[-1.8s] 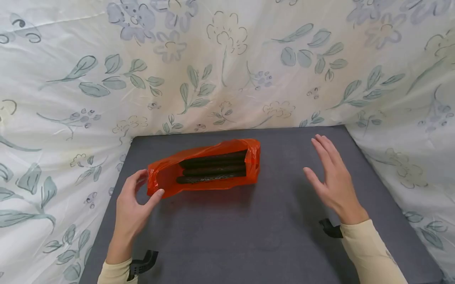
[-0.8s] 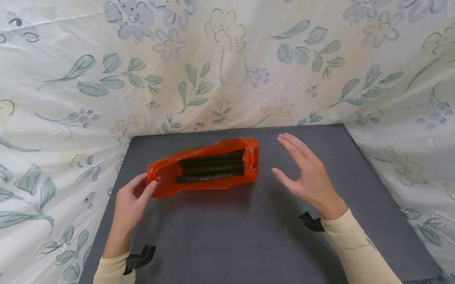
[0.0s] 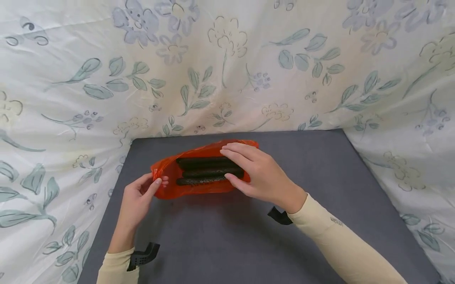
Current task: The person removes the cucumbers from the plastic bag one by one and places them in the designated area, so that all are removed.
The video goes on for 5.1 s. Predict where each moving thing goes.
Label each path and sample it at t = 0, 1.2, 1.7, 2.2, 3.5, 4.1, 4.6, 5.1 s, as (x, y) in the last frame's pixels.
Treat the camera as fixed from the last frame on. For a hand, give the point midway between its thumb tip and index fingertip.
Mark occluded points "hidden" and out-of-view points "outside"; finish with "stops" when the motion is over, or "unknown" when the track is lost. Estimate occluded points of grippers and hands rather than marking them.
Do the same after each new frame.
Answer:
right hand: (225, 165) (197, 173) (203, 175) (203, 172) (215, 160) (216, 159) unknown

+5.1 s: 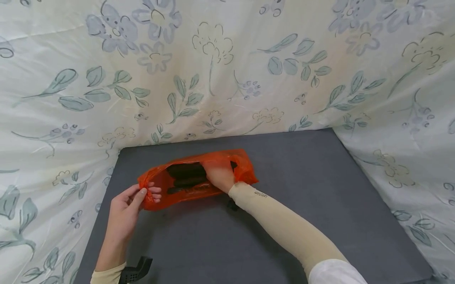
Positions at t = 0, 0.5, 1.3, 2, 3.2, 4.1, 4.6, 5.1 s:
dark green cucumber: (199, 169) (198, 170) (193, 176) (194, 182) (187, 188) (181, 183) (182, 188) (196, 190)
right hand: (211, 167) (199, 169) (189, 175) (185, 182) (173, 191) (162, 191) (163, 197) (186, 191)

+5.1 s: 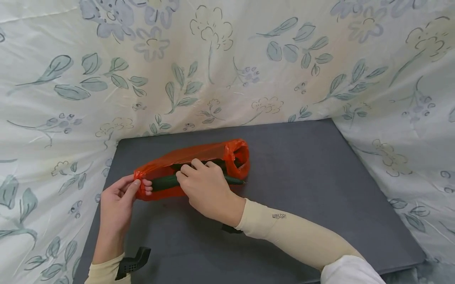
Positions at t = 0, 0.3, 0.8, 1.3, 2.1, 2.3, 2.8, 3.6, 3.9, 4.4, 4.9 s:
dark green cucumber: (196, 181) (205, 176) (227, 155) (259, 132) (277, 125) (280, 126) (285, 129) (285, 136) (286, 138) stops
right hand: (185, 182) (201, 173) (228, 153) (262, 133) (282, 125) (285, 126) (288, 129) (286, 135) (286, 137) (285, 139) (285, 142)

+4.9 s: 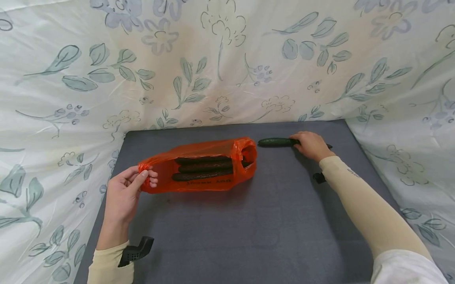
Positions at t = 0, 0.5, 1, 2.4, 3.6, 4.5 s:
left hand: (150, 169) (150, 169) (151, 170) (151, 155) stops
right hand: (295, 142) (294, 141) (294, 143) (279, 126) (200, 172) (202, 179)

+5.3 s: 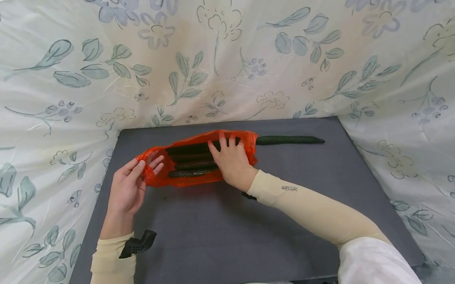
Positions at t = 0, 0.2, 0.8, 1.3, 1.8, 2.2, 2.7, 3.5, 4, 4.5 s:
left hand: (147, 154) (148, 154) (150, 156) (152, 157) (156, 159) (158, 159) (158, 161) stops
right hand: (217, 156) (218, 160) (218, 165) (204, 163) (198, 161) (202, 159) (205, 160) stops

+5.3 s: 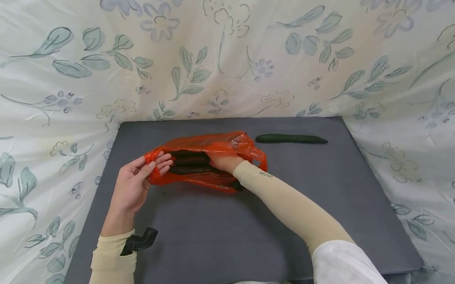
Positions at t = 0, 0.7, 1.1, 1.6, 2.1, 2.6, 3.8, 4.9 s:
dark green cucumber: (204, 157) (205, 158) (205, 159) (204, 161) (203, 162) (203, 166) (225, 163) (277, 136)
right hand: (205, 157) (201, 160) (201, 160) (197, 161) (192, 163) (191, 169) (218, 163) (273, 135)

